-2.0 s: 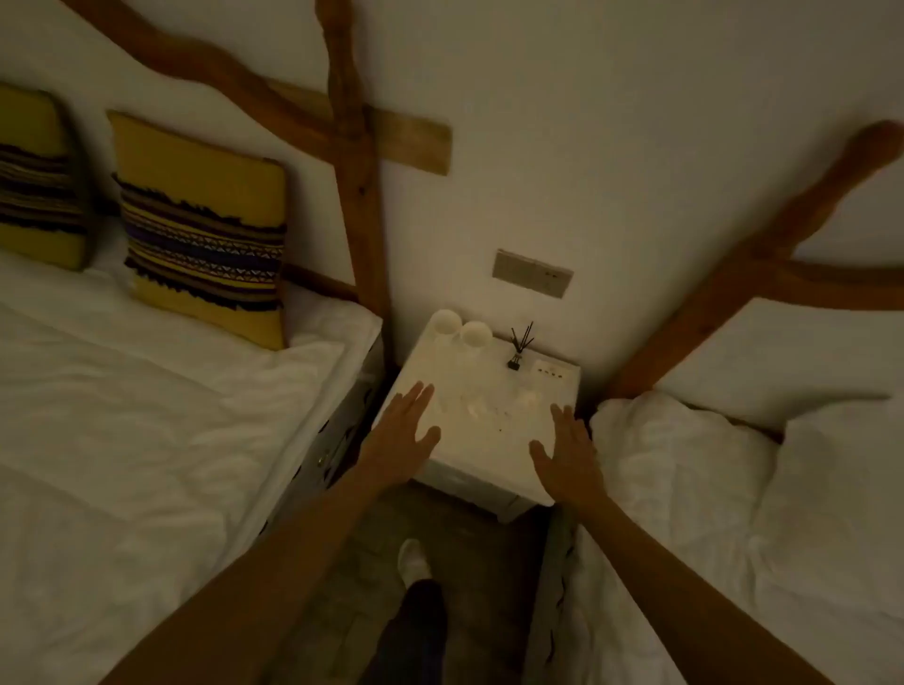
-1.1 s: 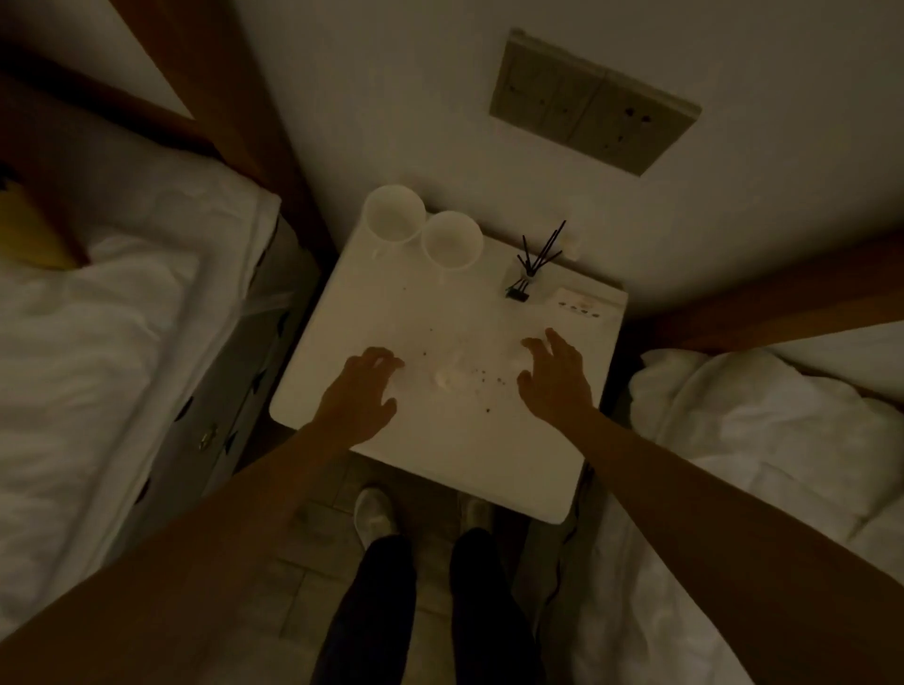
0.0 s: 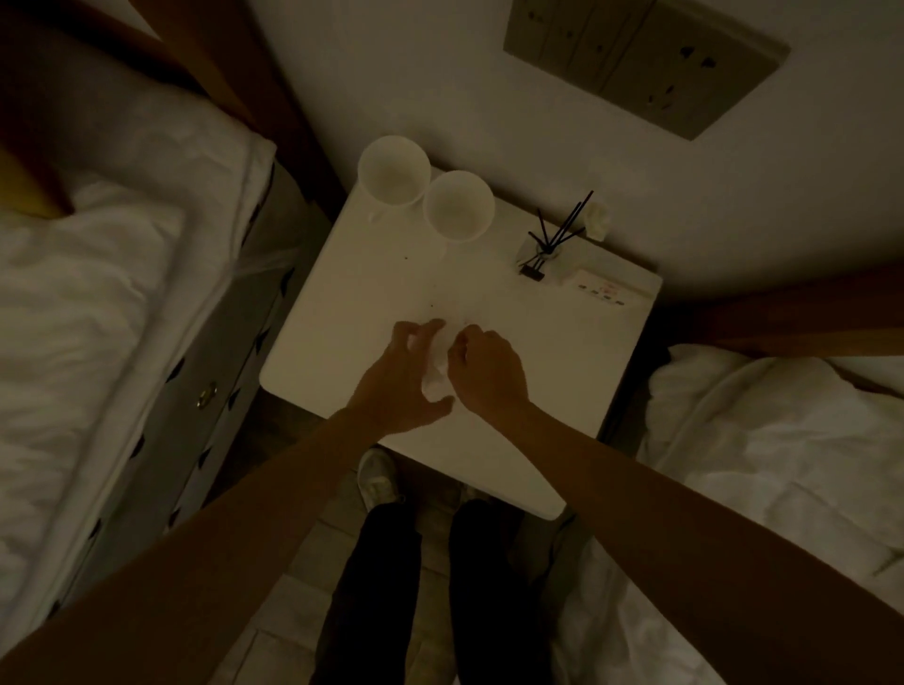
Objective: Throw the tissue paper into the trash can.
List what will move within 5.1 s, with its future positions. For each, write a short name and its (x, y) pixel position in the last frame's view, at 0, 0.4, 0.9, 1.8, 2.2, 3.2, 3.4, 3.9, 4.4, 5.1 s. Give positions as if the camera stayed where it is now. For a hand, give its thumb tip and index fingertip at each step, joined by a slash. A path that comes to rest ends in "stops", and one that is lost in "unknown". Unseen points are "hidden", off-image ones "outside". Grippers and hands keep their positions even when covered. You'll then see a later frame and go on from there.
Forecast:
crumpled white tissue: (435, 373) (442, 373) (377, 369) hidden hidden hidden hidden hidden hidden hidden
left hand: (451, 402)/(439, 326) (438, 386)/(442, 365) (399, 392)/(391, 370) unknown
right hand: (457, 341)/(463, 346) (486, 350)/(471, 359) (476, 361)/(471, 365) unknown

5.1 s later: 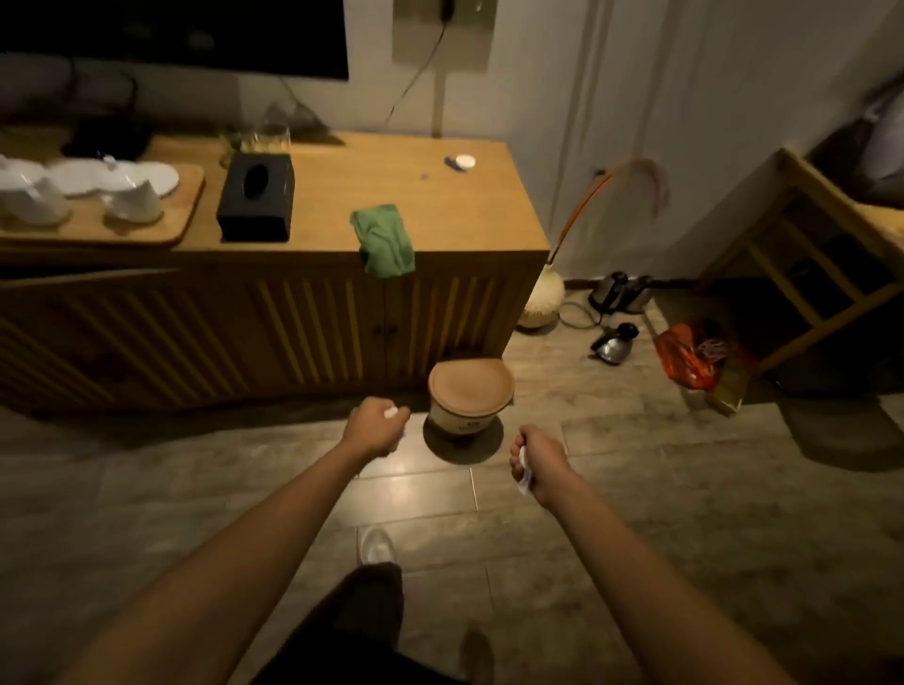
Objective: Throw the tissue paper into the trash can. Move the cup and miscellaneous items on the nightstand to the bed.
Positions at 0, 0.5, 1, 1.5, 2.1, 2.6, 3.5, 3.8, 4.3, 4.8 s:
crumpled white tissue: (391, 414) (422, 354) (472, 340) (461, 381) (461, 393) hidden hidden hidden hidden hidden
crumpled white tissue: (524, 472) (505, 389) (522, 351) (493, 375) (475, 390) (470, 373) hidden hidden hidden hidden
left hand: (405, 413)/(402, 432) (431, 352)/(429, 364) (473, 330)/(474, 339) (461, 370)/(457, 375) (461, 386)/(453, 393) (439, 362)/(422, 355) (401, 198)/(385, 178) (296, 211)/(262, 187) outside unknown
right hand: (523, 434)/(519, 445) (504, 371)/(501, 374) (514, 342)/(514, 342) (498, 384)/(496, 375) (478, 392)/(480, 395) (490, 374)/(494, 385) (485, 217)/(489, 200) (390, 195)/(380, 172) (86, 360)/(26, 334) outside

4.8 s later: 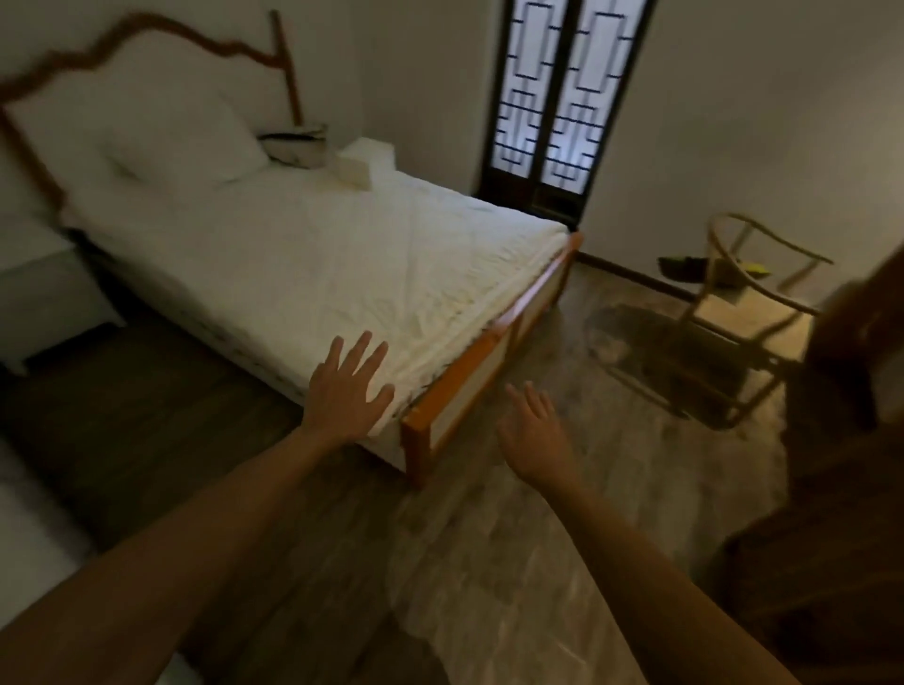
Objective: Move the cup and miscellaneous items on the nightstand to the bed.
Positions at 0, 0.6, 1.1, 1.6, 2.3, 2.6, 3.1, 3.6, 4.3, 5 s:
left hand: (392, 386)/(381, 345) (282, 289)/(247, 265) (155, 278)/(116, 259) (37, 249)/outside outside outside outside outside outside outside
right hand: (498, 423)/(512, 389) (345, 279)/(348, 253) (207, 254)/(211, 237) (113, 221)/(120, 209) (19, 174)/(32, 170) outside outside outside outside outside

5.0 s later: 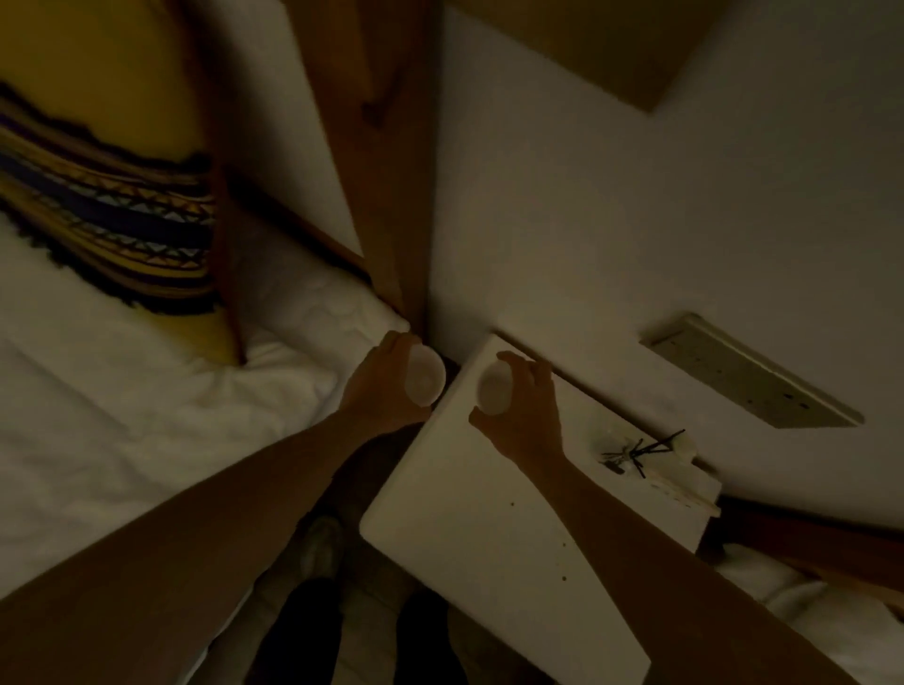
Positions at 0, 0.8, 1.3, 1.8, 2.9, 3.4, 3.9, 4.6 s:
white cup: (422, 374) outside outside outside outside stops
white cup: (496, 387) (99, 447) (50, 482) (42, 481) (57, 472) stops
reed diffuser with black sticks: (621, 456) (621, 456) (621, 456) (621, 456) (621, 456) (621, 456) (627, 458) (596, 463)
small white sign card: (681, 491) (681, 491) (681, 491) (681, 491) (681, 491) (681, 491) (664, 482) (645, 501)
left hand: (431, 412)/(417, 344) (38, 517)/outside (47, 532)/outside (53, 528)/outside (458, 461)/(428, 354) (584, 518)/(577, 414) (626, 485)/(629, 430) (603, 467)/(600, 459)
right hand: (471, 414)/(501, 357) (82, 491)/(72, 414) (39, 520)/(19, 459) (29, 525)/outside (475, 468)/(506, 398) (598, 548)/(623, 497) (672, 520)/(688, 482) (659, 510)/(664, 501)

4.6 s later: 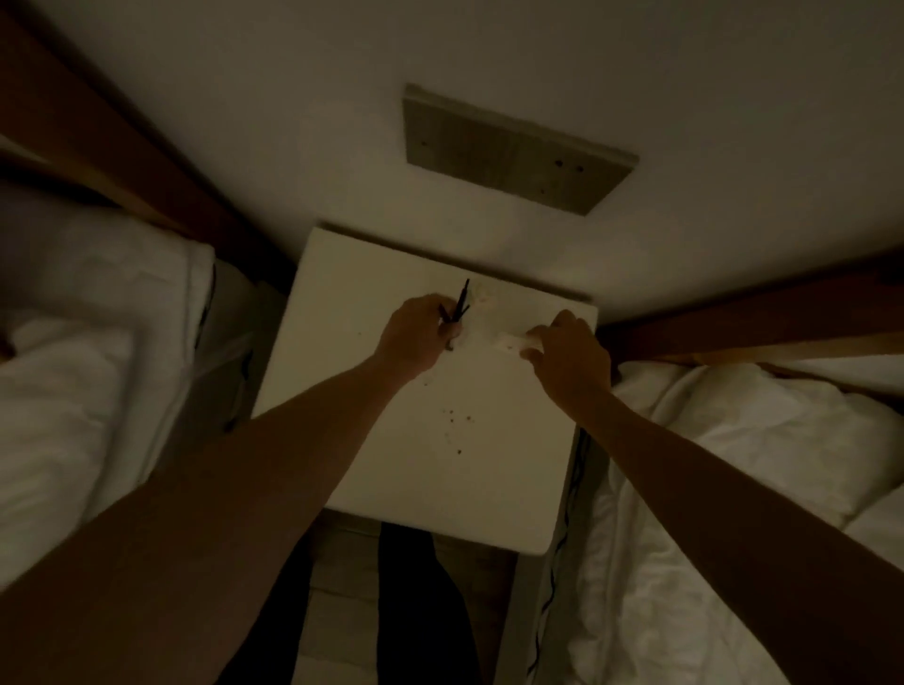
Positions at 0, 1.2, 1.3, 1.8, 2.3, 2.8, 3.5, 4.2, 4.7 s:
reed diffuser with black sticks: (451, 322) (291, 341) (239, 360) outside outside outside outside outside outside
small white sign card: (517, 343) (394, 323) (342, 330) (66, 470) outside outside outside outside outside
left hand: (457, 323)/(456, 317) (313, 352)/(303, 351) (261, 371)/(251, 373) outside outside outside outside outside outside
right hand: (526, 347)/(533, 336) (399, 323)/(406, 314) (350, 329)/(359, 318) (73, 464)/(98, 452) outside outside outside outside outside

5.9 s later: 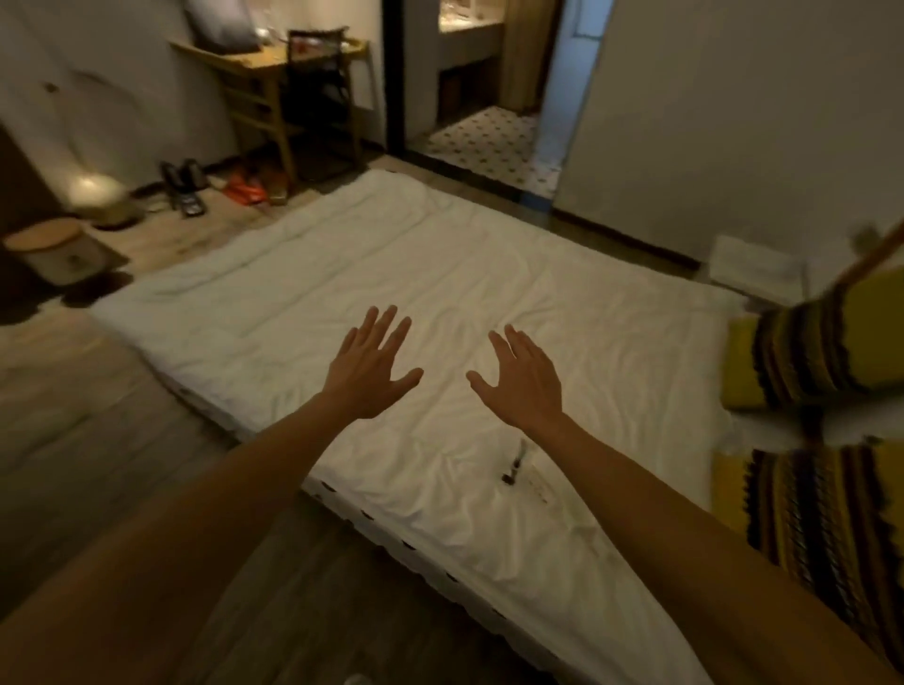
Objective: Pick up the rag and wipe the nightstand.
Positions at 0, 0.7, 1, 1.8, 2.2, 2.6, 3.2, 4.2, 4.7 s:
left hand: (420, 367)/(401, 315) (95, 289)/(42, 244) (10, 223)/outside outside outside outside outside outside outside
right hand: (469, 371)/(497, 330) (155, 286)/(155, 239) (80, 243)/(63, 198) outside outside outside outside outside outside

